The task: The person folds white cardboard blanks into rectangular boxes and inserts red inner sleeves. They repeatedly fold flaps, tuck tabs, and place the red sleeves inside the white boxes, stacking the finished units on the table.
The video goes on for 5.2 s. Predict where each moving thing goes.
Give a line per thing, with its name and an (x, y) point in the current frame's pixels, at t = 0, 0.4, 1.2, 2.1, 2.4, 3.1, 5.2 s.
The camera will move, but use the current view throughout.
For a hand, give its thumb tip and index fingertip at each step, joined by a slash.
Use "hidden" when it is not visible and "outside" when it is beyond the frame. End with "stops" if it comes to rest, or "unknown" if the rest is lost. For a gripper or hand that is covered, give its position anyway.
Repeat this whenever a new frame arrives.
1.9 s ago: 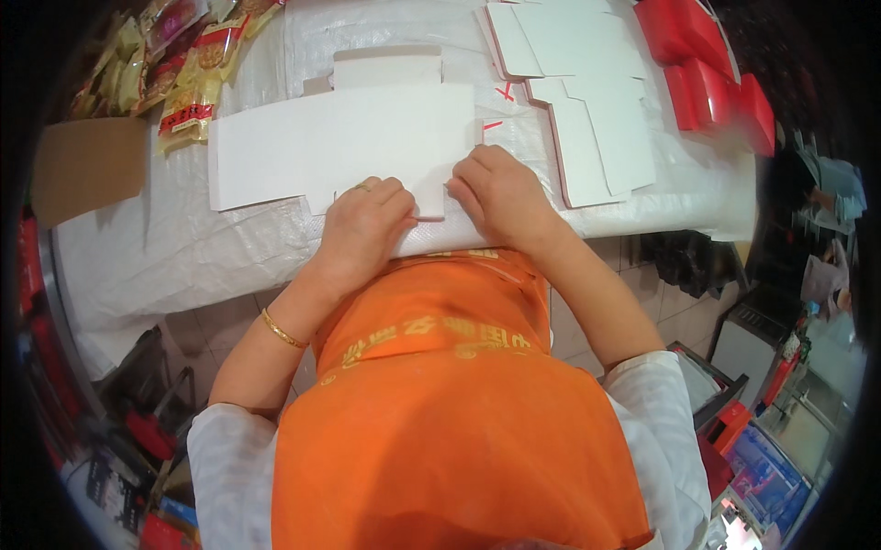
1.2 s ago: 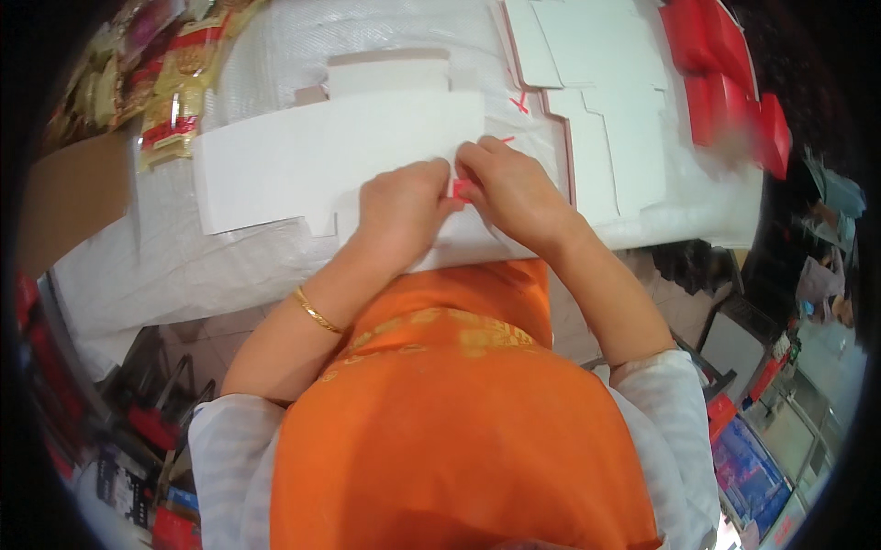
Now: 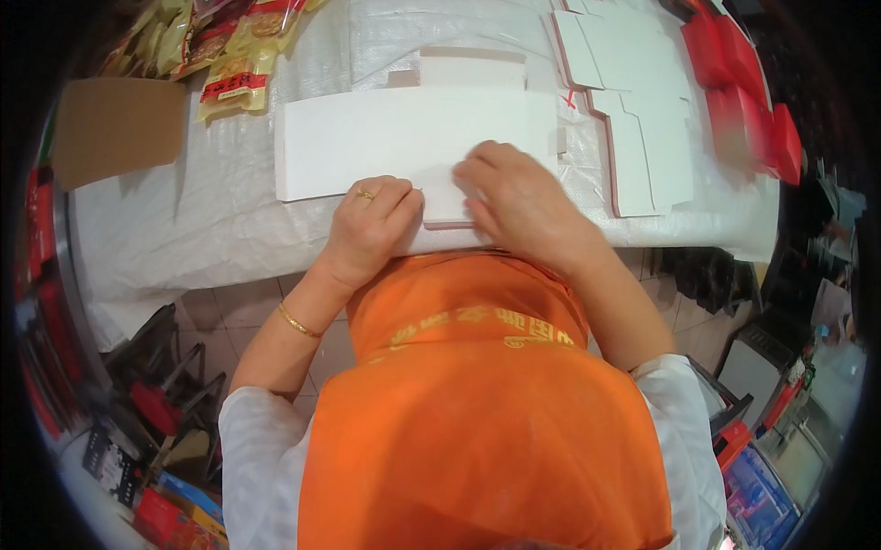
stack of white and red cardboard box blanks: (438, 140) (432, 138) (440, 131) (452, 119) (455, 125) (459, 99) (454, 84)
left hand: (405, 210)/(413, 195) (407, 192)/(411, 179) (406, 183)/(412, 155) (388, 244)/(407, 214) (430, 271)/(458, 220) (415, 167)/(405, 144) (433, 135)/(406, 107)
right hand: (483, 196)/(474, 185) (472, 183)/(455, 175) (454, 223)/(450, 201) (492, 200)/(460, 165) (496, 192)/(478, 169) (489, 170)/(499, 135) (477, 138)/(496, 116)

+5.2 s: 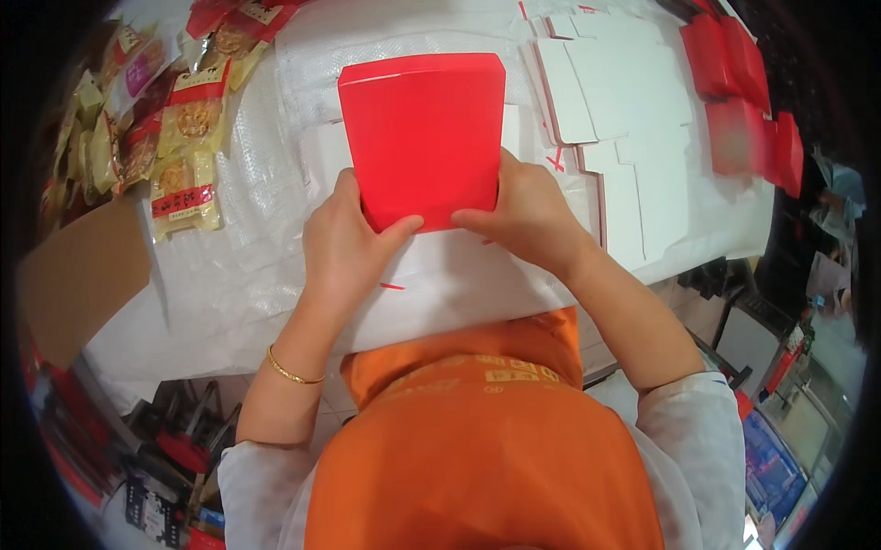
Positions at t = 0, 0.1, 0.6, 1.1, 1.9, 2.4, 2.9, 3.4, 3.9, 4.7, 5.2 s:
stack of white and red cardboard box blanks: (424, 148) (430, 146) (428, 152) (377, 207) (399, 204) (402, 196) (413, 184) (427, 188) (431, 186) (421, 183) (424, 178)
left hand: (408, 217)/(374, 184) (409, 215)/(375, 186) (403, 204)/(365, 187) (276, 214)/(256, 183) (306, 227)/(252, 196) (260, 232)/(234, 212) (271, 148)/(243, 120) (470, 285)/(476, 229) (452, 310)/(457, 239) (454, 308)/(451, 240) (354, 166)/(320, 156)
right hand: (457, 218)/(476, 178) (450, 221)/(475, 167) (446, 213)/(482, 174) (425, 285)/(386, 249) (516, 214)/(552, 154) (517, 191)/(542, 144) (510, 271)/(527, 244) outside (501, 299)/(489, 272) (487, 279)/(480, 254) (476, 135)/(497, 111)

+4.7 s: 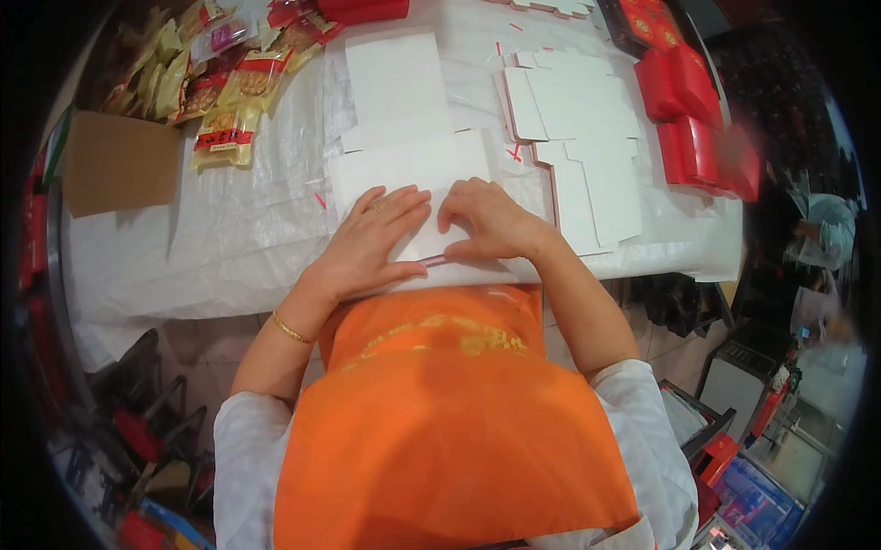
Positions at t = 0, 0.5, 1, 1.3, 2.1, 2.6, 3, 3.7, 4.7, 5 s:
stack of white and red cardboard box blanks: (407, 158) (411, 160) (407, 162) (408, 166) (409, 160) (408, 160) (407, 128) (410, 122) (389, 139) (389, 139)
red folding box with white interior: hidden hidden hidden hidden hidden (412, 167) (416, 155) (412, 181) (327, 206) (365, 216)
left hand: (423, 272)/(426, 211) (359, 149)/(335, 139) (363, 150)/(340, 146) (369, 148)/(361, 139) (422, 251)/(410, 194) (420, 269)/(415, 217) (391, 236)/(374, 165) (375, 271)/(390, 248) (221, 179)/(219, 143) (280, 244)/(259, 236)
right hand: (454, 254)/(450, 231) (454, 138)/(471, 120) (455, 127)/(464, 114) (448, 132)/(444, 123) (462, 238)/(461, 207) (453, 254)/(460, 238) (470, 209)/(469, 204) (429, 93)/(429, 62) (398, 84)/(387, 50) (490, 171)/(488, 169)

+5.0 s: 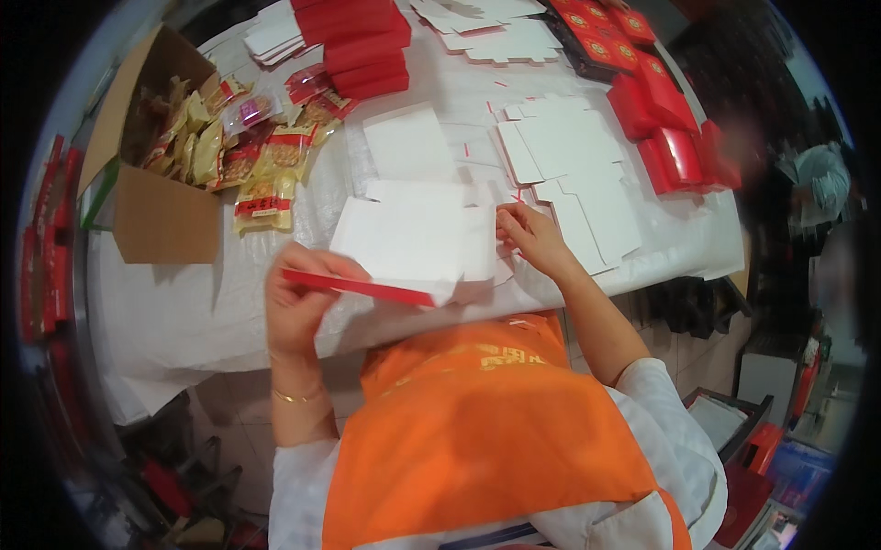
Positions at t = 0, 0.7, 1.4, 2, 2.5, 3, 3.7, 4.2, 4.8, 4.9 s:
stack of white and red cardboard box blanks: (420, 168) (431, 191) (416, 224) (406, 174) (422, 199) stops
red folding box with white interior: (406, 258) (413, 298) (454, 305) (475, 298) (486, 299) (503, 311) (515, 308) (493, 311) (492, 305) (492, 303)
left hand: (337, 286)/(319, 280) (298, 318)/(285, 310) (381, 301)/(373, 279) (418, 313)/(409, 287) (430, 294)/(416, 257) (436, 324)/(431, 280) (492, 298)/(490, 292) (463, 300)/(460, 293) (469, 297)/(466, 282) (468, 296)/(466, 281)
right hand: (499, 215)/(496, 214) (493, 235)/(504, 223) (416, 153)/(405, 151) (357, 113)/(347, 116) (399, 128)/(397, 126) (559, 277)/(555, 271) (524, 246)/(525, 252) (513, 268)/(494, 259) (515, 272)/(509, 264) (516, 271)/(508, 264)

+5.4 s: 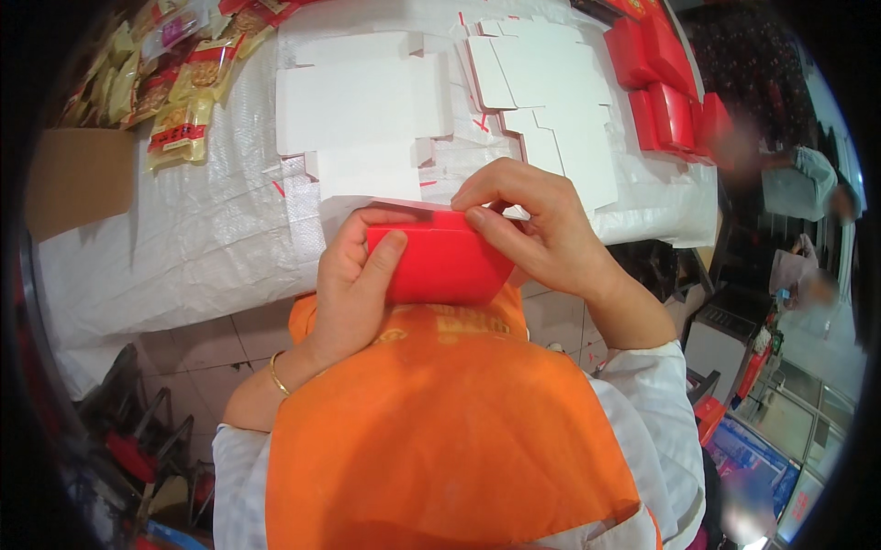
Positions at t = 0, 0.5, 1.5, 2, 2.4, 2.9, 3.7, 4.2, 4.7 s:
red folding box with white interior: (438, 256) (436, 254) (441, 260) (445, 262) (434, 258) (423, 257) stops
left hand: (397, 233)/(411, 220) (385, 229)/(408, 218) (417, 261)/(424, 238) (413, 253)/(421, 231) (387, 232)/(410, 223) (361, 223)/(384, 228) (367, 224)/(377, 209) (363, 225)/(368, 208) (361, 219)/(368, 210)
right hand: (481, 212)/(467, 205) (478, 220)/(468, 214) (479, 244)/(458, 230) (478, 248)/(461, 234) (473, 236)/(453, 222) (456, 234)/(437, 224) (447, 219)/(430, 213) (446, 221)/(433, 215) (449, 228)/(436, 222)

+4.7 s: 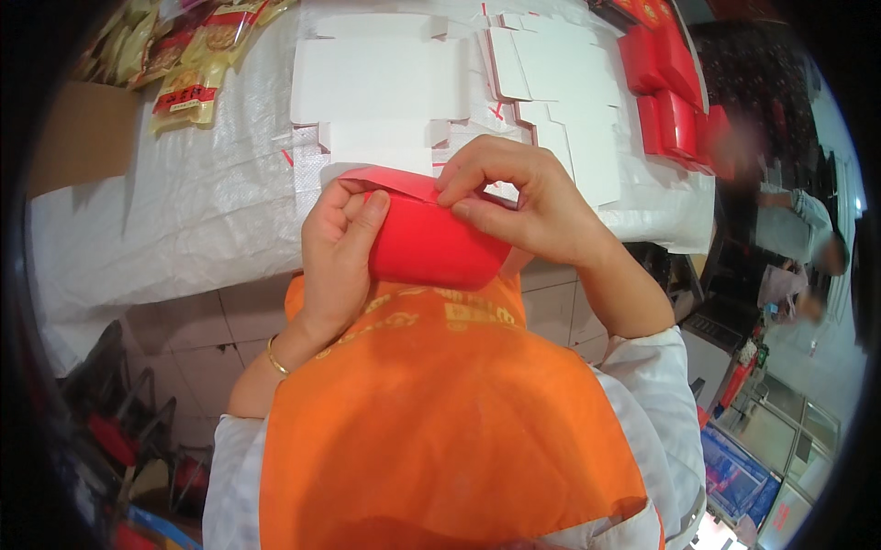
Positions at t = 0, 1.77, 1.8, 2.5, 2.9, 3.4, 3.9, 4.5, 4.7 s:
red folding box with white interior: (435, 231) (466, 209) (466, 210) (469, 229) (464, 239) (448, 237) (455, 239) stops
left hand: (376, 191)/(383, 183) (405, 123)/(397, 147) (404, 121)/(397, 146) (403, 128)/(386, 156) (402, 142)/(402, 168) (393, 151)/(403, 151) (408, 149)/(425, 150) (426, 189)/(449, 177) (417, 189)/(441, 173)
right hand: (466, 207)/(453, 200) (537, 152)/(527, 163) (537, 152)/(527, 164) (581, 189)/(537, 179) (561, 184)/(530, 189) (522, 166)/(496, 159) (513, 176)/(491, 160) (535, 206)/(503, 186) (530, 193)/(492, 180)

